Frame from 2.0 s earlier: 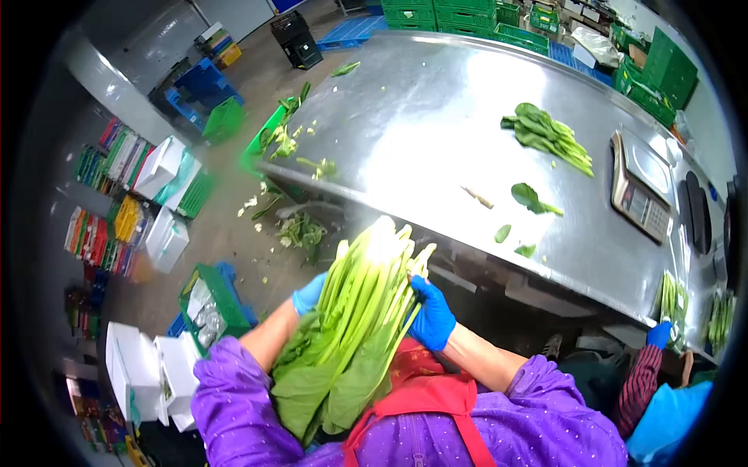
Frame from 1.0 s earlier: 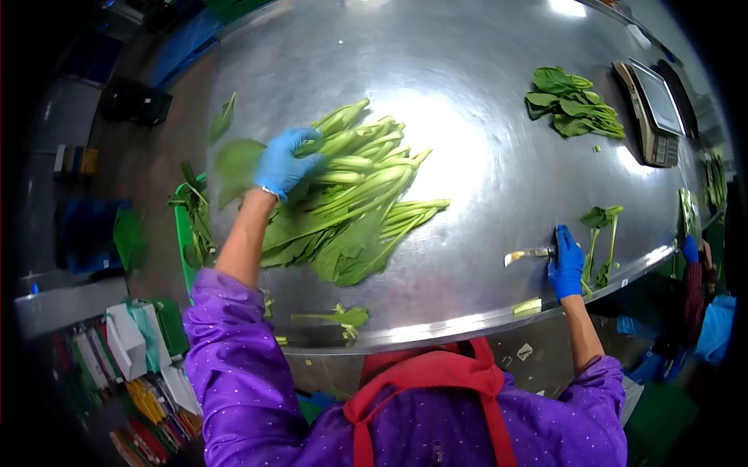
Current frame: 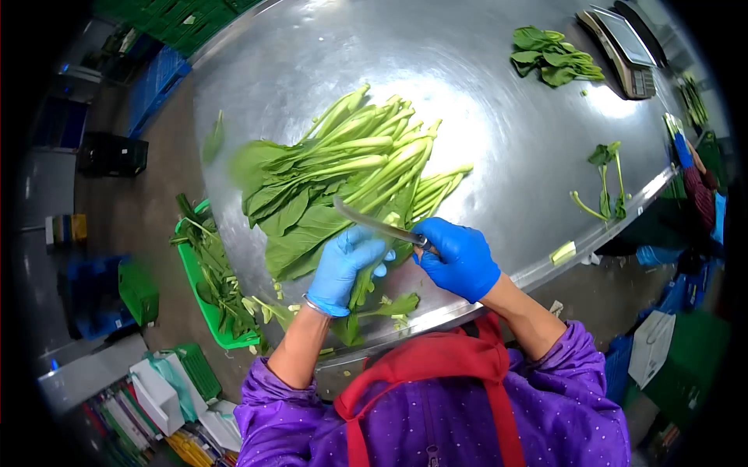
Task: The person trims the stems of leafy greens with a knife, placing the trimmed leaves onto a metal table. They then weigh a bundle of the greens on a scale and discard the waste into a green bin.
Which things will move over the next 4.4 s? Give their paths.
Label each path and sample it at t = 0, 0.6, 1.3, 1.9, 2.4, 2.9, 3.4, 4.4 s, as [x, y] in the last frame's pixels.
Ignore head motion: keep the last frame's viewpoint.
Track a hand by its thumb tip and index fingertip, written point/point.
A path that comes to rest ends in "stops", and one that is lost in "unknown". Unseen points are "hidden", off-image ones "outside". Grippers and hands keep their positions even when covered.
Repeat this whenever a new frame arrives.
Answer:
curved knife with wooden handle: [392, 231] [446, 255] [476, 160] [475, 155] [481, 171] [413, 236] [475, 229] [464, 213]
bundle of trimmed greens: [369, 269] [385, 308] [330, 286] [352, 213] [397, 244] [375, 288] [381, 293] [362, 269]
left hand: [377, 244]/[382, 233] [400, 289]/[406, 281] [335, 290]/[329, 277] [362, 204]/[360, 174] [426, 252]/[427, 227] [413, 265]/[411, 244] [400, 294]/[400, 261] [374, 268]/[371, 247]
right hand: [418, 253]/[419, 236] [443, 278]/[444, 268] [456, 185]/[457, 186] [458, 178]/[464, 165] [462, 201]/[452, 184] [443, 253]/[443, 240] [465, 260]/[463, 255] [455, 232]/[453, 225]

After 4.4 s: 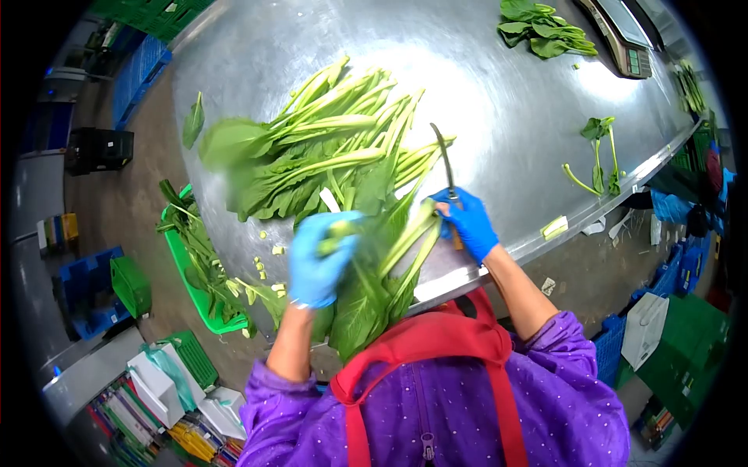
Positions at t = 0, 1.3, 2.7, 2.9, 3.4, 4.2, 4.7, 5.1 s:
curved knife with wooden handle: [450, 184] [382, 199] [389, 177] [411, 174] [401, 182] [383, 197] [405, 180] [393, 170]
bundle of trimmed greens: [337, 243] [344, 259] [332, 245] [327, 256] [313, 258] [326, 227] [321, 240] [239, 228]
left hand: [350, 241]/[346, 219] [366, 242]/[367, 223] [358, 238]/[345, 230] [342, 240]/[329, 236] [328, 249]/[320, 243] [358, 214]/[343, 205] [347, 234]/[329, 225] [270, 203]/[252, 205]
right hand: [438, 203]/[436, 196] [402, 218]/[406, 206] [372, 221]/[371, 212] [394, 213]/[392, 206] [376, 138]/[377, 113] [397, 211]/[398, 197] [390, 223]/[387, 204] [378, 210]/[369, 187]

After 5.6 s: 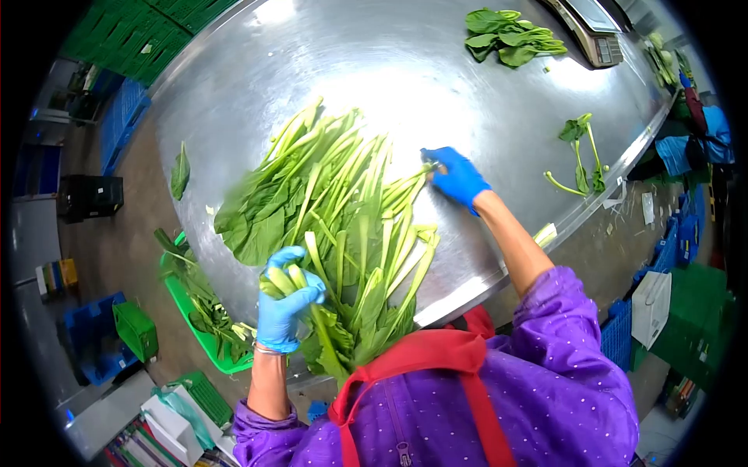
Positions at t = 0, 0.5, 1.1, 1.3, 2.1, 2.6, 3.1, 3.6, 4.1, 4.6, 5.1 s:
curved knife with wooden handle: [403, 191] [437, 160] [416, 227] [414, 232] [443, 206] [413, 174] [373, 198] [389, 218] [415, 182] [440, 146] [401, 190]
bundle of trimmed greens: [306, 306] [357, 258] [375, 275] [374, 283] [316, 264] [349, 242] [336, 245] [337, 234] [342, 274] [385, 222] [378, 244]
left hand: [315, 290]/[302, 263] [386, 261]/[385, 244] [401, 267]/[396, 247] [397, 275]/[393, 254] [345, 259]/[339, 247] [369, 232]/[363, 223] [353, 253]/[350, 238] [332, 236]/[328, 217] [342, 257]/[336, 235] [404, 223]/[403, 195] [392, 236]/[388, 212]
right hand: [432, 173]/[428, 156] [443, 211]/[448, 198] [441, 237]/[445, 224] [435, 246]/[441, 230] [423, 234]/[413, 218] [406, 223]/[387, 193] [396, 247]/[376, 214] [392, 235]/[378, 211] [403, 134]/[409, 145] [421, 173]/[419, 170] [421, 210]/[420, 204]

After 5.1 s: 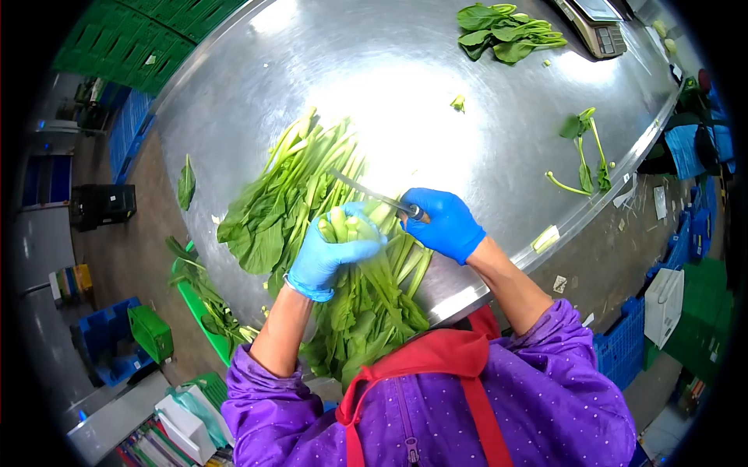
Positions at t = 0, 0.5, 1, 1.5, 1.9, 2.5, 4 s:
curved knife with wooden handle: [388, 201] [429, 184] [345, 124] [390, 148] [459, 96] [461, 161] [469, 230]
bundle of trimmed greens: [360, 257] [333, 270] [303, 299] [274, 261] [286, 268] [387, 266] [339, 279]
left hand: [373, 250]/[371, 225] [347, 266]/[336, 250] [307, 280]/[296, 253] [307, 264]/[297, 233] [324, 283]/[321, 244] [399, 296]/[410, 266] [347, 257]/[351, 229]
right hand: [408, 220]/[408, 213] [406, 191]/[407, 180] [343, 168]/[348, 151] [368, 167]/[375, 156] [425, 143]/[433, 152] [439, 194]/[450, 209] [455, 234]/[454, 219]

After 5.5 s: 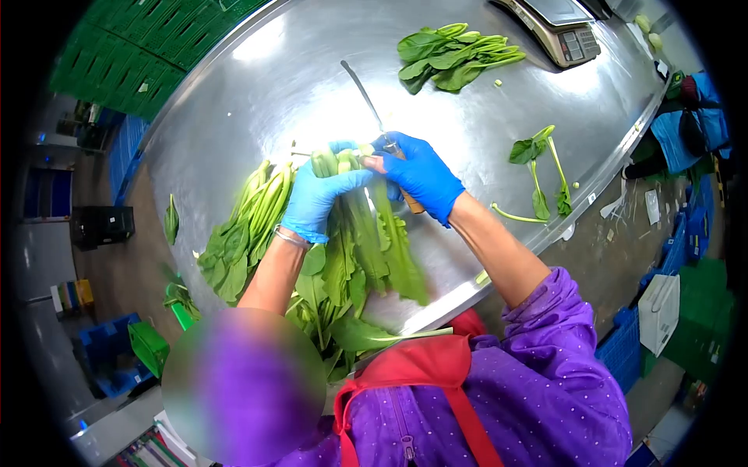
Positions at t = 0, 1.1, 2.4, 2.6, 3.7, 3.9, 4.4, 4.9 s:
curved knife with wooden handle: [382, 131] [552, 68] [312, 154] [280, 172] [343, 262] [359, 262] [316, 254] [276, 259]
bundle of trimmed greens: [356, 222] [491, 64] [466, 79] stops
small handful of leafy stalks: hidden hidden hidden hidden [286, 310] [280, 312] [271, 307] [270, 309]
left hand: [367, 175]/[358, 147] [536, 46]/[526, 28] [301, 332]/[293, 310] [272, 328]/[268, 311] [293, 299]/[298, 273] [289, 304]/[285, 281] [265, 295]/[270, 277] [266, 300]/[263, 288]
right hand: [367, 160]/[371, 160] [548, 63]/[534, 58] [278, 170]/[287, 168] [268, 181]/[272, 176] [351, 279]/[352, 271] [350, 291]/[349, 281] [302, 273]/[299, 255] [269, 289]/[276, 283]

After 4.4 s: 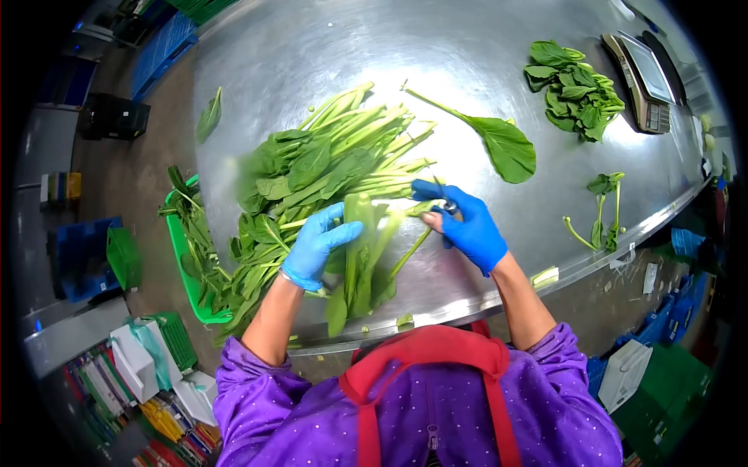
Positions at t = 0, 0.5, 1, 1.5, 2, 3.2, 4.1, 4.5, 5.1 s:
curved knife with wooden handle: [446, 201] [406, 190] [402, 202] [409, 216] [425, 218] [408, 123] [388, 94] [326, 153] [299, 162]
small handful of leafy stalks: [360, 248] [367, 249] [387, 281] [361, 260] [355, 251] [249, 229] [286, 136] [273, 201] [275, 218]
left hand: [362, 230]/[366, 209] [364, 236]/[360, 220] [300, 180]/[290, 166] [365, 234]/[365, 220] [362, 249]/[356, 222] [250, 206]/[256, 201] [306, 132]/[306, 122] [302, 178]/[305, 160] [281, 204]/[280, 184]
right hand: [424, 217]/[419, 195] [389, 223]/[384, 219] [390, 220]/[384, 234] [397, 225]/[396, 206] [410, 235]/[411, 233] [396, 142]/[393, 118] [367, 101]/[367, 83] [345, 172]/[344, 157] [293, 193]/[295, 178]

